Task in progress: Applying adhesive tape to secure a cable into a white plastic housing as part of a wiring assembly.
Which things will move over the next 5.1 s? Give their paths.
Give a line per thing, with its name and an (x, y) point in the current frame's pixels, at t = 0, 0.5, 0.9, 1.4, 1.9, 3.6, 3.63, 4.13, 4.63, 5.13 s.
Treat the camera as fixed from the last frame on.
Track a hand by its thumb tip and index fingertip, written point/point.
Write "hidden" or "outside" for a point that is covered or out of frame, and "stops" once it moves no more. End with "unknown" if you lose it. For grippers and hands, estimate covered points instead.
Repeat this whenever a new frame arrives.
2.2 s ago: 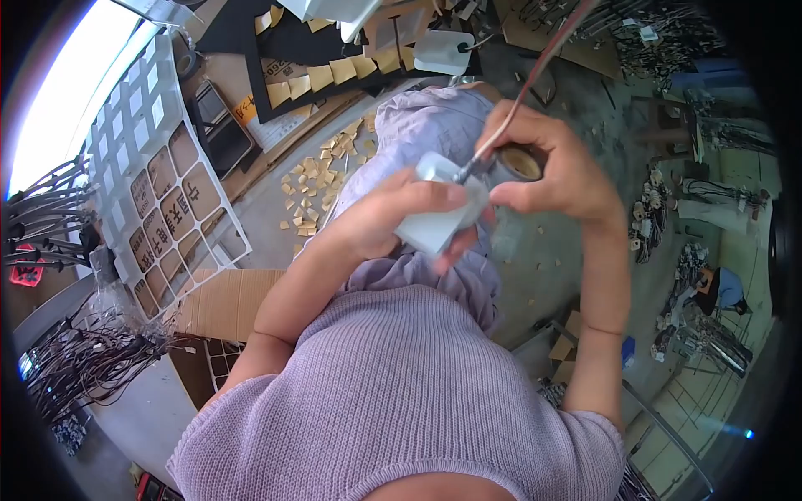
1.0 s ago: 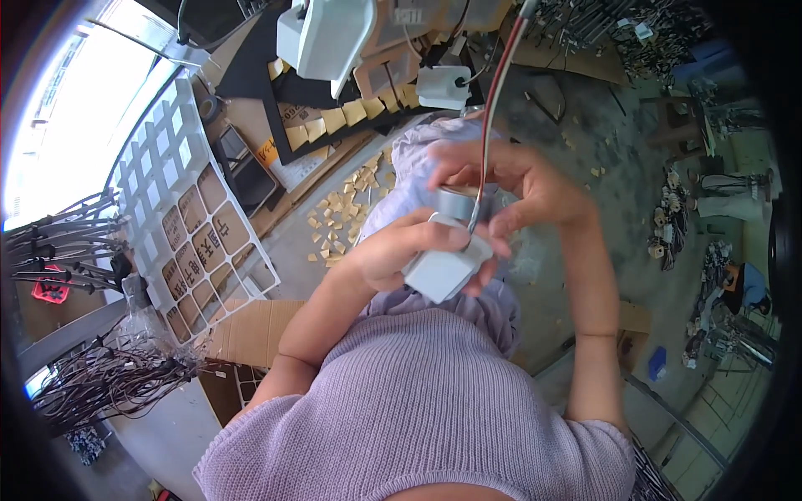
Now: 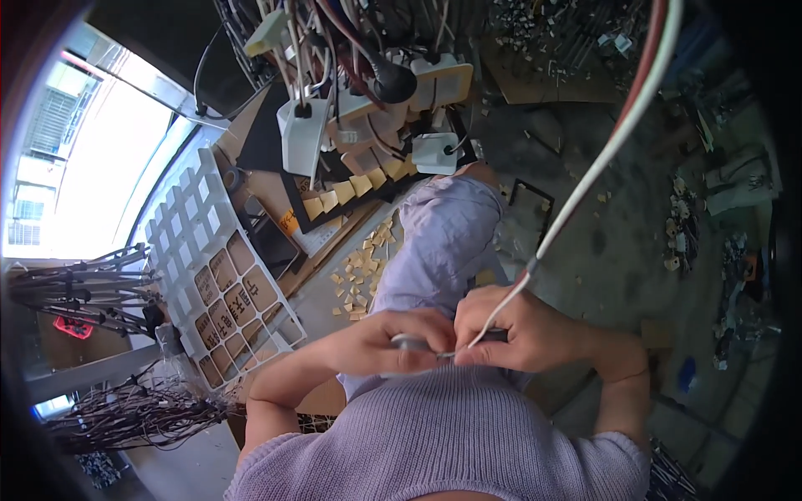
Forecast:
roll of gray tape: (491, 333) (528, 208) (569, 220) (527, 249) (515, 271) (461, 274) (454, 265) (503, 264) (503, 272) (474, 247)
white plastic housing with cable: (415, 344) (471, 202) (416, 180) stops
white plastic housing with cable: hidden hidden (512, 288) (487, 260) (474, 264) (454, 252) (456, 238) (453, 320) (471, 306) (468, 287)
left hand: (427, 364)/(443, 359) (383, 261)/(334, 229) (504, 328)/(515, 270) (502, 283)/(495, 226) (480, 285)/(490, 231) (481, 272)/(473, 241) (481, 275)/(476, 245) (446, 308)/(501, 345) (489, 278)/(510, 305) (483, 274)/(484, 272)
right hand: (461, 363)/(475, 351) (527, 193)/(513, 207) (593, 171)/(563, 191) (515, 283)/(530, 221) (510, 310)/(497, 254) (491, 298)/(480, 271) (503, 288)/(483, 268) (509, 305)/(481, 273) (507, 309)/(475, 235) (513, 267)/(489, 223)

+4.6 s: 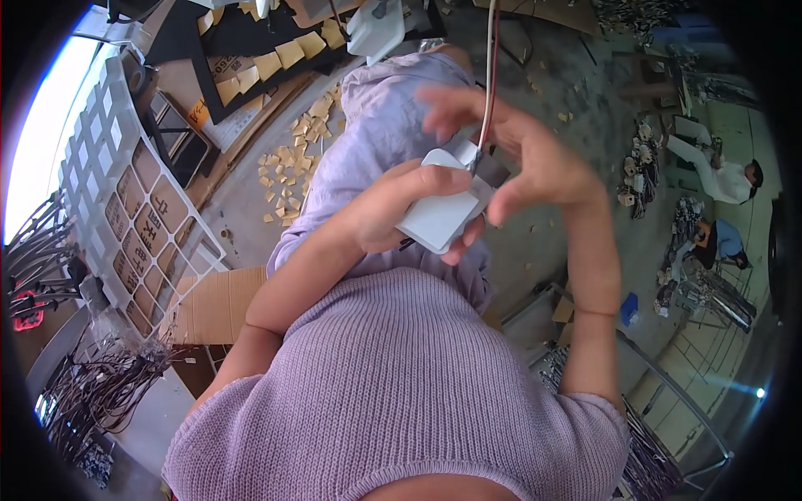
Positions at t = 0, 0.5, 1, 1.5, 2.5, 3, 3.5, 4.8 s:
roll of gray tape: (486, 163) (448, 126) (405, 128) (376, 141) hidden hidden hidden (194, 203)
white plastic housing with cable: (442, 204) (433, 180) (409, 187) (372, 201) (370, 79) (414, 31) stops
left hand: (464, 169)/(485, 208) (449, 166)/(448, 165) (429, 160)/(437, 160) (383, 165)/(396, 153) (410, 114)/(382, 47) (428, 152)/(441, 118) (437, 159)/(454, 147) (211, 183)/(200, 162)
right hand: (493, 212)/(447, 112) (506, 156)/(466, 100) (473, 146)/(456, 140) (406, 167)/(407, 149) (690, 491)/(673, 496) (663, 483)/(652, 479) (690, 239)/(647, 223) (222, 210)/(203, 148)

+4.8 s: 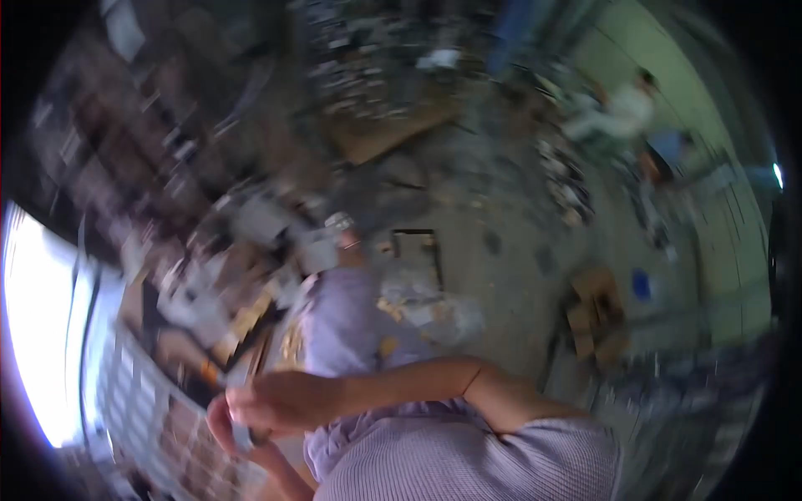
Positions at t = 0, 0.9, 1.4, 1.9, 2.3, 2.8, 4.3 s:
roll of gray tape: (246, 433) (566, 335) (572, 295) (550, 312) (546, 317) (526, 246) (548, 313)
left hand: (246, 414)/(230, 401) (458, 207)/(516, 226) (496, 298)/(480, 187) (466, 294)/(403, 193) (455, 302)/(397, 198) (452, 267)/(420, 202) (467, 298)/(427, 208)
right hand: (265, 433)/(237, 401) (570, 370)/(556, 296) (547, 310)/(587, 250) (532, 330)/(604, 243) (530, 330)/(605, 248) (517, 253)/(508, 244) (514, 321)/(582, 234)

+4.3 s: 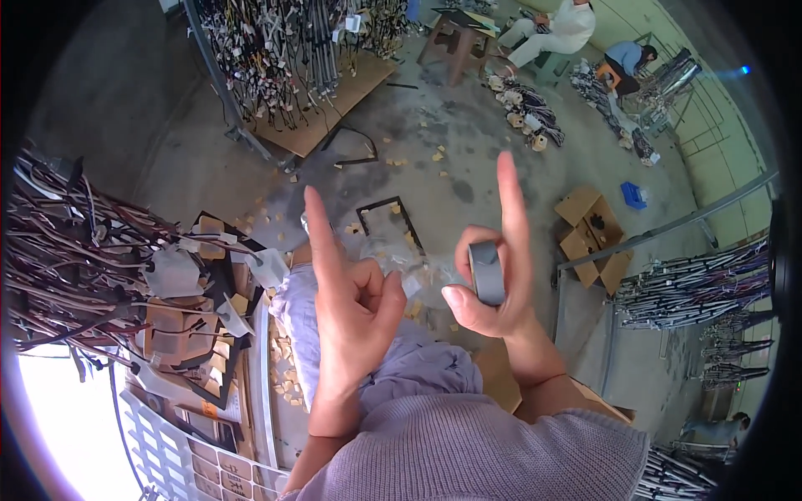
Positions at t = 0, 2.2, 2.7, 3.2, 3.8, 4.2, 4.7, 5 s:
roll of gray tape: (486, 273) hidden hidden hidden (259, 355) (277, 390) (152, 397) (229, 359)
white plastic housing with cable: hidden (153, 380) (153, 380) (153, 380) (220, 379) (246, 426) (274, 402) (289, 389)

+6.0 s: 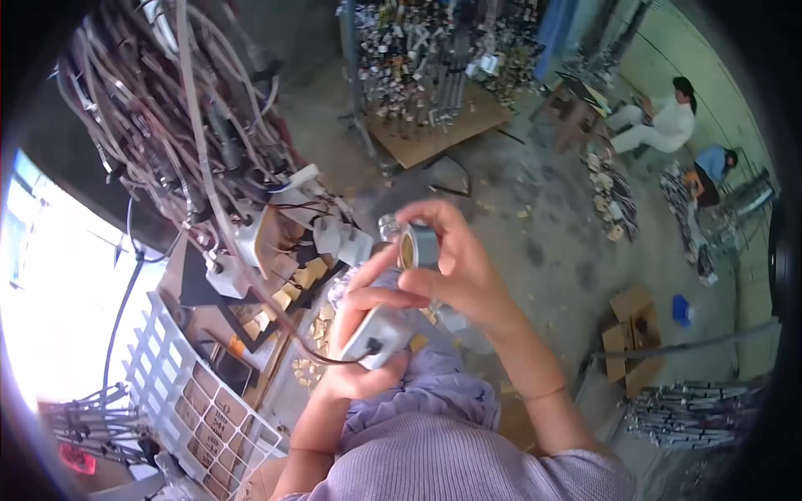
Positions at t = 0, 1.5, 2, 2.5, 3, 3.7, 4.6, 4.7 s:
roll of gray tape: (419, 247) (423, 251) (445, 239) (436, 291) (410, 320) (380, 287) (355, 251) (358, 254)
white plastic housing with cable: (378, 338) (383, 296) (378, 288) (387, 302) (390, 281) (386, 361) (363, 288) (369, 304)
left hand: (406, 361)/(402, 301) (405, 324)/(397, 262) (406, 310)/(393, 250) (414, 322)/(403, 262) (421, 295)/(399, 247) (389, 360)/(448, 389) (397, 297)/(400, 277) (396, 305)/(412, 287)
right hand: (406, 280)/(406, 215) (414, 283)/(395, 241) (438, 280)/(445, 210) (441, 338)/(418, 271) (418, 366)/(397, 232) (421, 315)/(404, 309) (417, 393)/(400, 340) (420, 366)/(403, 297)

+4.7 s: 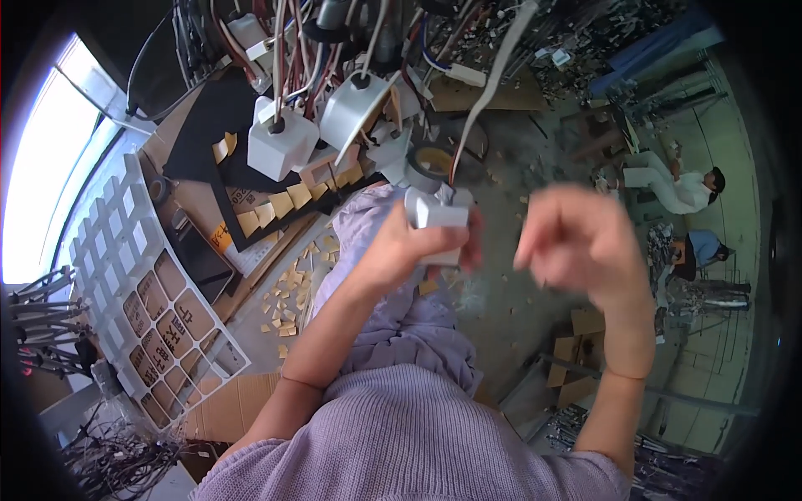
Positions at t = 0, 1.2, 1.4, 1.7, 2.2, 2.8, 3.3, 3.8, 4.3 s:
roll of gray tape: (430, 167) (520, 222) (496, 212) (516, 225) (454, 192) (449, 187) (614, 237) (701, 279) (626, 274)
white plastic housing with cable: (439, 225) (472, 257) (455, 213) (466, 254) (444, 224) (438, 235) (442, 259) (427, 231) (489, 208)
left hand: (461, 237)/(469, 224) (477, 242)/(503, 270) (489, 232)/(476, 212) (485, 225)/(500, 220) (463, 213)/(466, 198) (449, 207)/(461, 208) (473, 262)/(469, 252) (445, 267)/(443, 254) (460, 255)/(450, 206)
right hand: (547, 313)/(511, 231) (525, 253)/(501, 215) (553, 214)/(498, 206) (497, 268)/(474, 173) (513, 236)/(493, 211) (501, 237)/(490, 208) (492, 252)/(501, 246) (683, 268)/(676, 265) (654, 374)/(544, 264)

